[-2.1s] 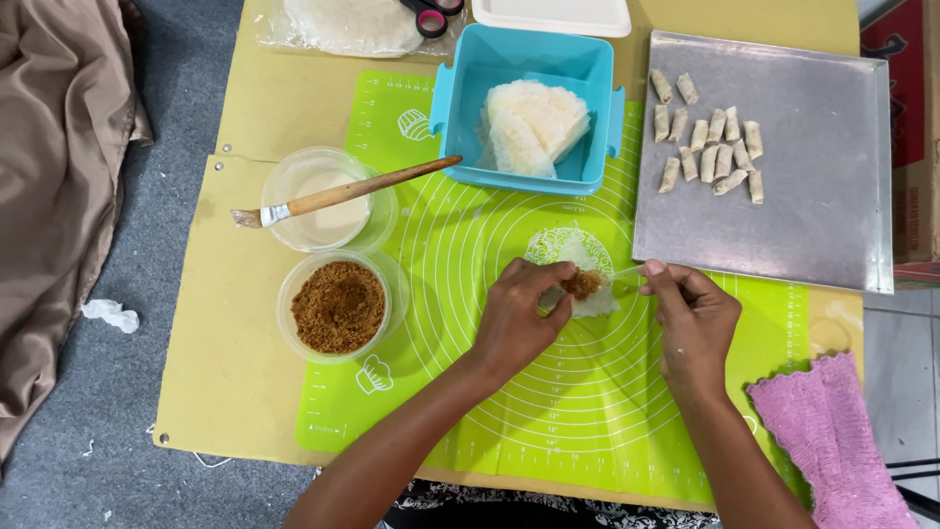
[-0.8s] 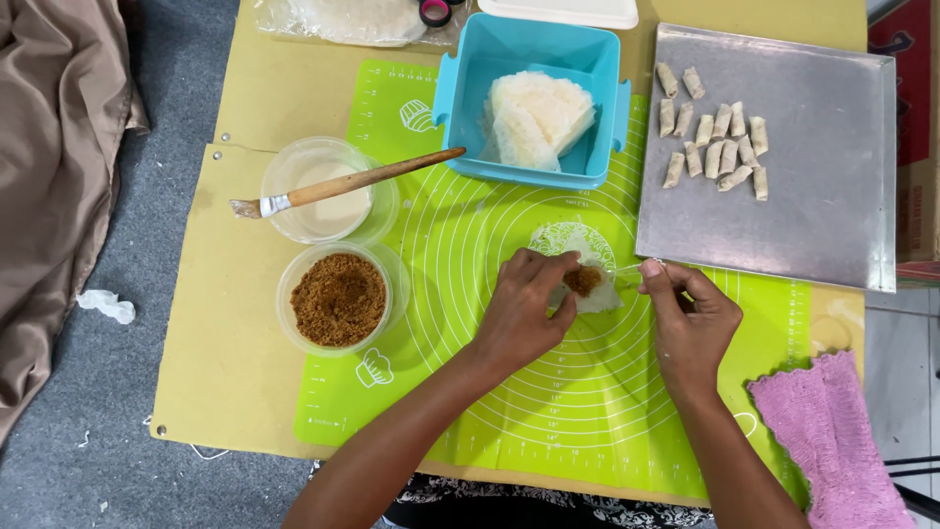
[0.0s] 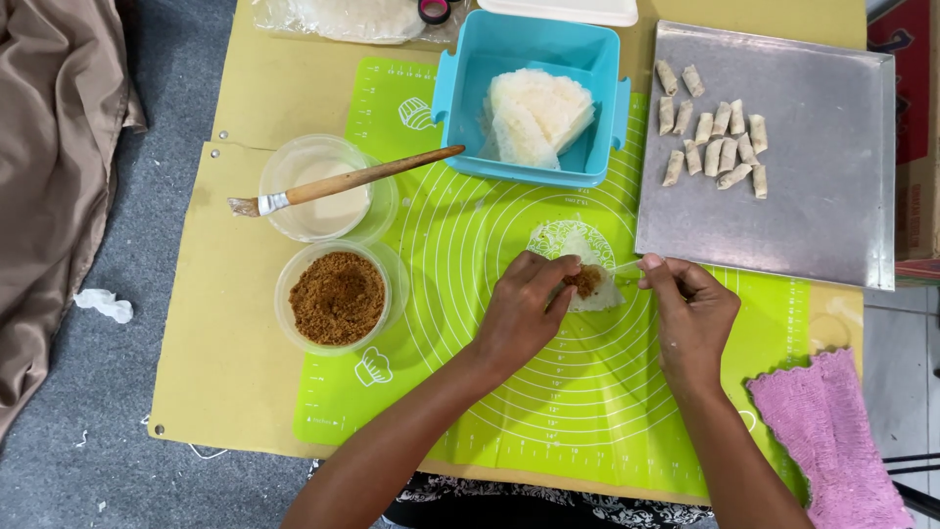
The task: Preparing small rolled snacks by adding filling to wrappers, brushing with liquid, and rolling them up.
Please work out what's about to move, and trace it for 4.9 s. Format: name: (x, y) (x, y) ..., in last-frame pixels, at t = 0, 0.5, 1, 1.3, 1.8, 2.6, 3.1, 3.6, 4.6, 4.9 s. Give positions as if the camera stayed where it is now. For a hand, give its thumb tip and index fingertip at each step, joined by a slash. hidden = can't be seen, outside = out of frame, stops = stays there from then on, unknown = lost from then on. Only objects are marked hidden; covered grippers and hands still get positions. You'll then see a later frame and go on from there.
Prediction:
small clear plastic spoon: (615, 269) (615, 269) (644, 266) (590, 251) (378, 273) (362, 276) stops
left hand: (568, 288)/(580, 263) (576, 278)/(579, 259) (554, 281)/(565, 253) (533, 296)/(540, 264) (466, 326)/(461, 292) (546, 300)/(556, 267) (553, 294)/(565, 281) (551, 283)/(559, 271) (453, 301)/(413, 254) (447, 295)/(379, 241)
right hand: (648, 253)/(646, 263) (654, 256)/(650, 264) (684, 254)/(685, 260) (635, 228)/(625, 234) (390, 252)/(388, 256) (613, 278)/(589, 262) (607, 288)/(583, 279) (611, 268)/(587, 256) (392, 180)/(398, 166) (410, 142)/(402, 148)

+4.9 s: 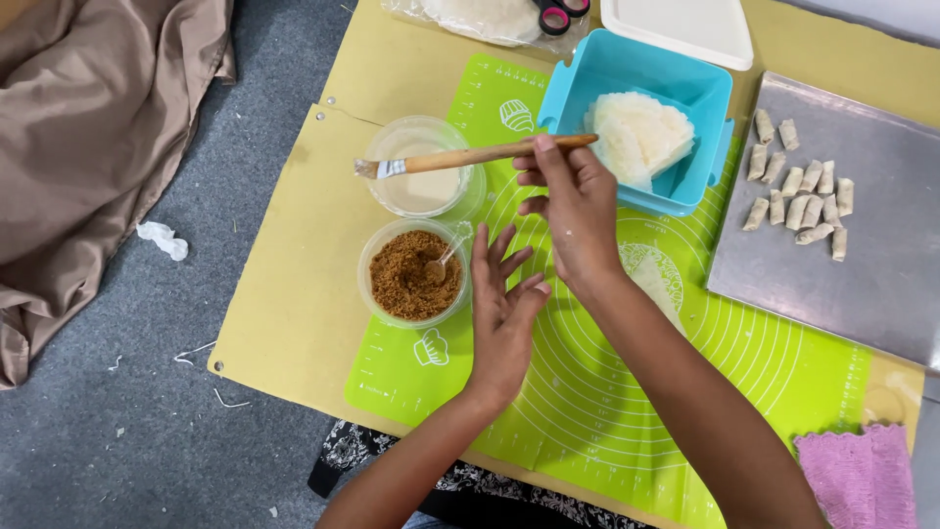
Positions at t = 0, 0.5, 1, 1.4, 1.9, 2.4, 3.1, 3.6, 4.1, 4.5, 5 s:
wooden-handled brush: (476, 156) (501, 158) (515, 159) (557, 157) (602, 166) (845, 228) (819, 306) (797, 305) (815, 317) (820, 303) (815, 307)
left hand: (547, 288)/(483, 225) (555, 284)/(484, 216) (546, 270)/(474, 208) (559, 278)/(509, 214) (573, 284)/(550, 230) (630, 282)/(638, 244) (628, 290)/(636, 277) stops
right hand: (544, 137)/(528, 141) (540, 148)/(526, 141) (567, 144)/(551, 140) (631, 137)/(608, 140) (683, 151)/(659, 154) outside/(930, 241) (901, 320)/(879, 322) (878, 319)/(857, 321) (898, 334)/(880, 334) (899, 324)/(884, 321) (897, 327)/(882, 324)

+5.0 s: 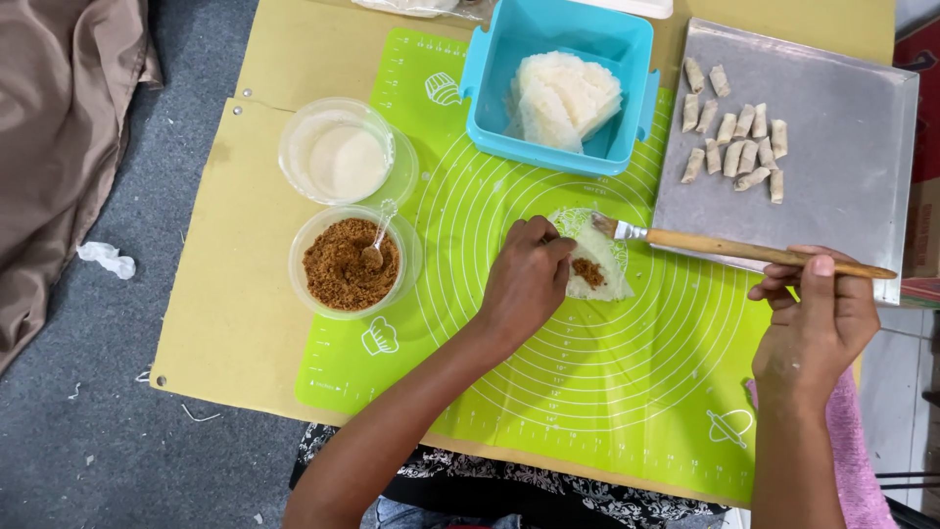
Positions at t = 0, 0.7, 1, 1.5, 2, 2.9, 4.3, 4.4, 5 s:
wooden-handled brush: (742, 250) (769, 216) (669, 137) (383, 132) (362, 148) stops
left hand: (565, 255)/(574, 243) (557, 263)/(566, 244) (545, 238)/(543, 201) (477, 237)/(466, 194) (476, 259)/(459, 210) (487, 270)/(460, 225) (493, 258)/(492, 241) (498, 260)/(497, 242) (511, 235)/(507, 219)
right hand: (821, 260)/(809, 259) (867, 219)/(841, 222) (780, 127)/(757, 128) (463, 102)/(448, 105) (431, 127)/(429, 142) (553, 201)/(533, 184) (604, 286)/(609, 279) (590, 294)/(595, 286) (572, 295)/(579, 289)

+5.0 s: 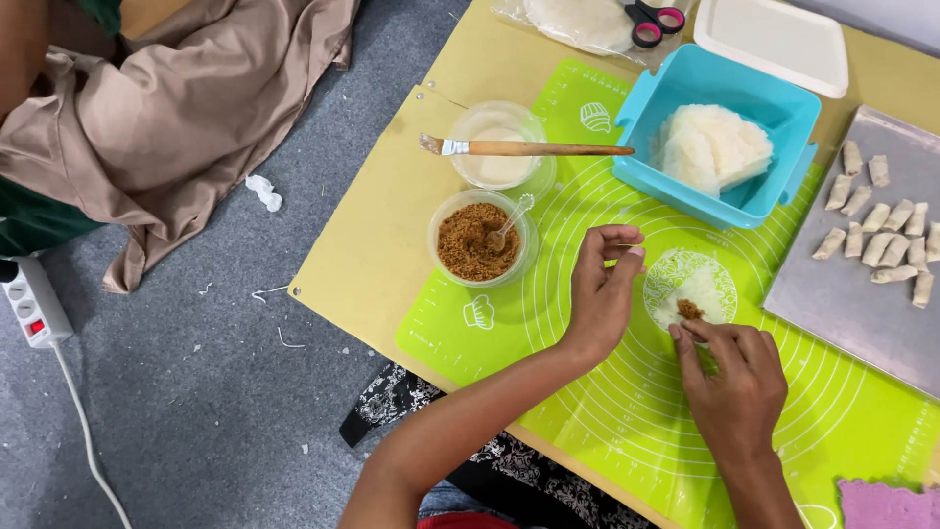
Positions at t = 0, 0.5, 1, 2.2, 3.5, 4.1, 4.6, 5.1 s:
thin white snack wrapper: (693, 304) (692, 302) (699, 304) (706, 310) (713, 315) (711, 311) (705, 303) (710, 301)
left hand: (637, 251)/(635, 237) (632, 256)/(631, 246) (635, 266)/(641, 255) (689, 324)/(704, 320) (681, 334)/(705, 326) (672, 337)/(699, 329) (668, 343)/(696, 329) (666, 334)/(699, 328)
right hand: (677, 325)/(686, 320) (674, 324)/(683, 319) (713, 314)/(717, 314) (722, 324)/(721, 331) (731, 341)/(744, 349) (733, 336)/(744, 331) (710, 336)/(718, 316) (722, 340)/(710, 318)

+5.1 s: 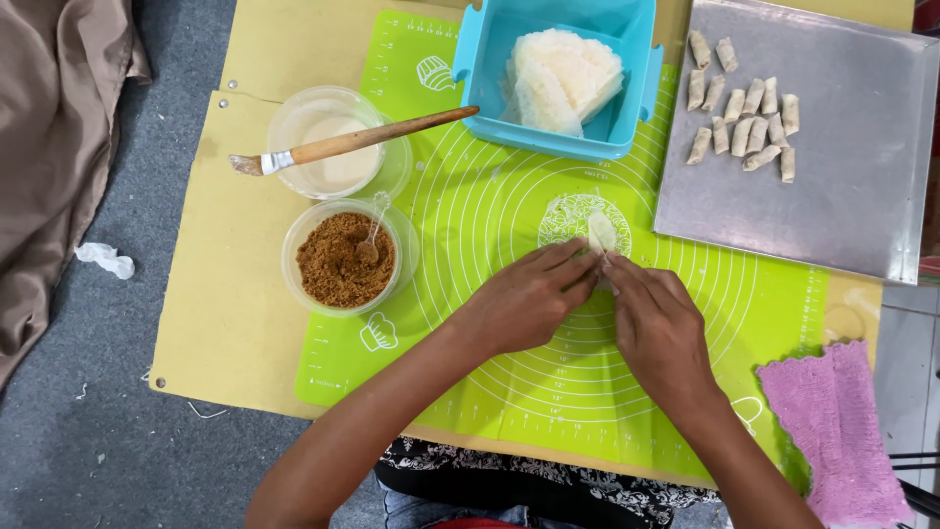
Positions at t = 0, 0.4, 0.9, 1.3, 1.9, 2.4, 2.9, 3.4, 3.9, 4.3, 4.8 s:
left hand: (570, 294)/(599, 278) (561, 288)/(605, 274) (564, 291)/(602, 283) (574, 295)/(595, 281) (594, 280)/(600, 277) (591, 271)/(601, 268) (596, 269)/(593, 269) (594, 268)/(584, 268) (599, 261)/(598, 263) (603, 267)/(597, 262) (596, 259)/(588, 259)
right hand: (620, 287)/(603, 269) (625, 282)/(617, 255) (629, 268)/(613, 250) (630, 264)/(620, 256) (625, 288)/(619, 280) (632, 287)/(619, 277) (622, 271)/(619, 267) (620, 273)/(619, 267) (618, 271)/(618, 261) (624, 262)/(624, 262) (629, 260)/(625, 255)

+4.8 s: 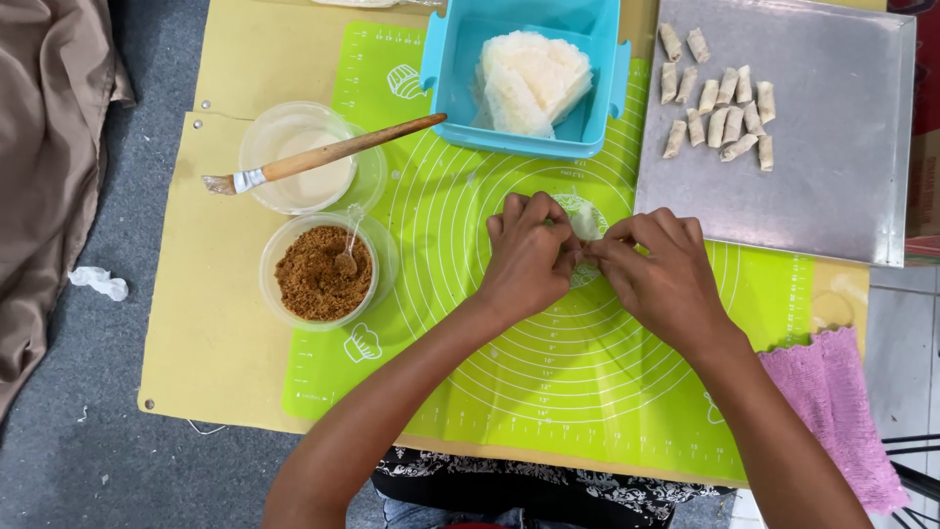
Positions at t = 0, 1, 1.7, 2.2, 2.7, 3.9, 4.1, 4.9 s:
thin white snack wrapper: (585, 235) (584, 229) (589, 227) (589, 220) (584, 212) (595, 207) (593, 207) (630, 182)
left hand: (575, 258)/(567, 258) (581, 241)/(575, 248) (574, 232)/(567, 247) (575, 227)/(571, 240) (574, 222)/(575, 230) (588, 199)/(579, 210) (578, 196)/(580, 203) (621, 245)/(629, 191)
right hand: (605, 258)/(601, 254) (595, 239)/(603, 243) (605, 239)/(606, 246) (600, 229)/(603, 230) (600, 219)/(600, 223) (603, 207)/(607, 204) (603, 208)/(605, 202) (639, 193)/(645, 177)

